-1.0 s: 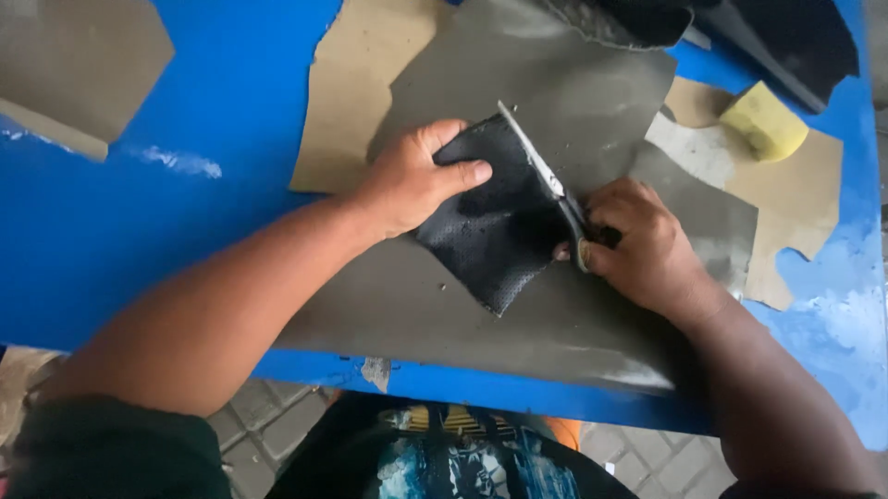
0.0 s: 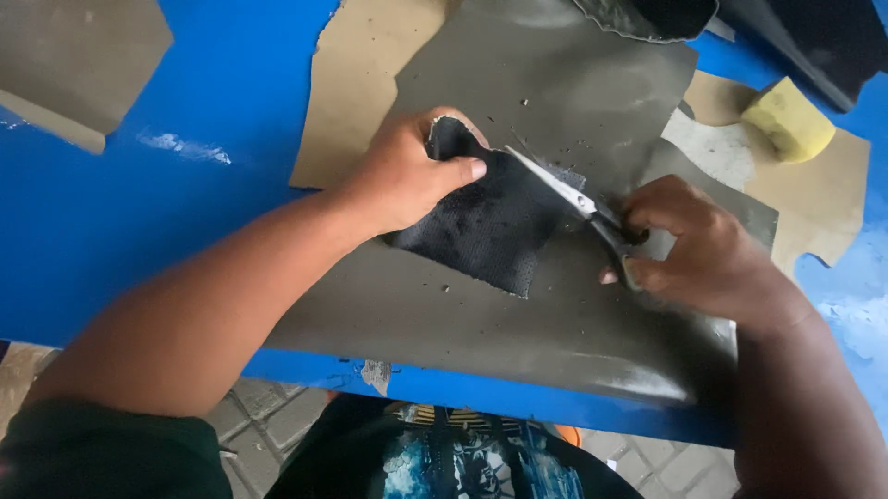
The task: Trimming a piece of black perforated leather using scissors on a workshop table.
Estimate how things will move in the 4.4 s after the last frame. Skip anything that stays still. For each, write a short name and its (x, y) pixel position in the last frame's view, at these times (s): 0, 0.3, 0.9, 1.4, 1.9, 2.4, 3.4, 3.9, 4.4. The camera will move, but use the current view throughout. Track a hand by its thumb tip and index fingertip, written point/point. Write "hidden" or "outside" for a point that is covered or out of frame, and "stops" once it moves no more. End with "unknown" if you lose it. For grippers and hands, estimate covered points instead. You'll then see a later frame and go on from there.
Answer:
black perforated leather piece: (486, 222) (487, 232) (490, 242) (492, 251) (490, 245) (491, 249) (475, 229) (473, 251) (448, 242)
black-handled scissors: (588, 209) (583, 217) (566, 227) (561, 225) (562, 221) (560, 225) (580, 207) (559, 228) (574, 228)
left hand: (479, 165)/(481, 153) (490, 181)/(491, 169) (504, 198)/(487, 194) (510, 209)/(490, 206) (500, 184)/(499, 184) (501, 187)/(490, 205) (441, 145)/(444, 135) (488, 199)/(516, 135) (481, 193)/(451, 180)
right hand: (621, 272)/(631, 231) (614, 293)/(631, 237) (594, 287)/(623, 254) (595, 277)/(608, 258) (582, 273)/(608, 259) (583, 278)/(608, 258) (615, 269)/(639, 238) (618, 276)/(630, 240) (635, 277)/(639, 260)

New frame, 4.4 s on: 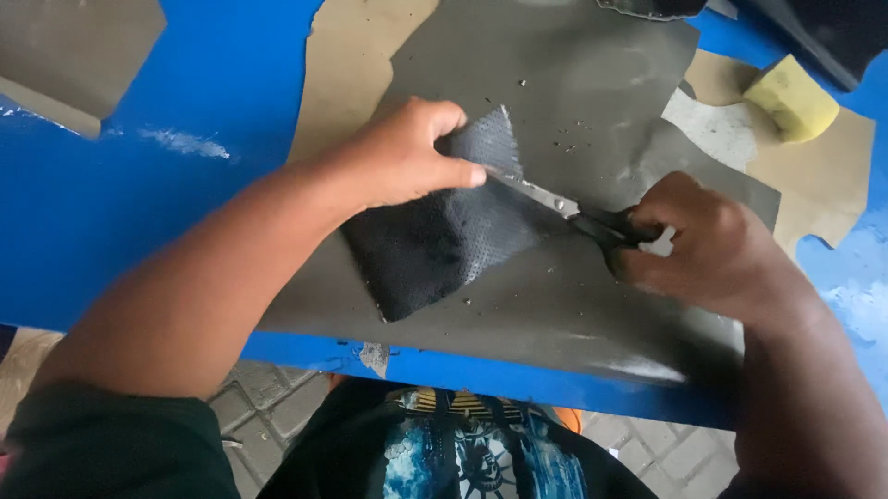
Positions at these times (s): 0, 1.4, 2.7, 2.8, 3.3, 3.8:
black perforated leather piece: (444, 225) (466, 219) (458, 243) (458, 246) (452, 232) (459, 234)
left hand: (477, 175)/(447, 162) (486, 169)/(492, 160) (489, 193)/(472, 196) (488, 199)/(503, 188) (495, 171)/(507, 153) (499, 159)/(510, 158)
right hand: (633, 259)/(637, 241) (583, 266)/(621, 244) (589, 274)/(621, 262) (586, 284)/(622, 256) (589, 283)/(621, 247) (570, 265)/(609, 248)

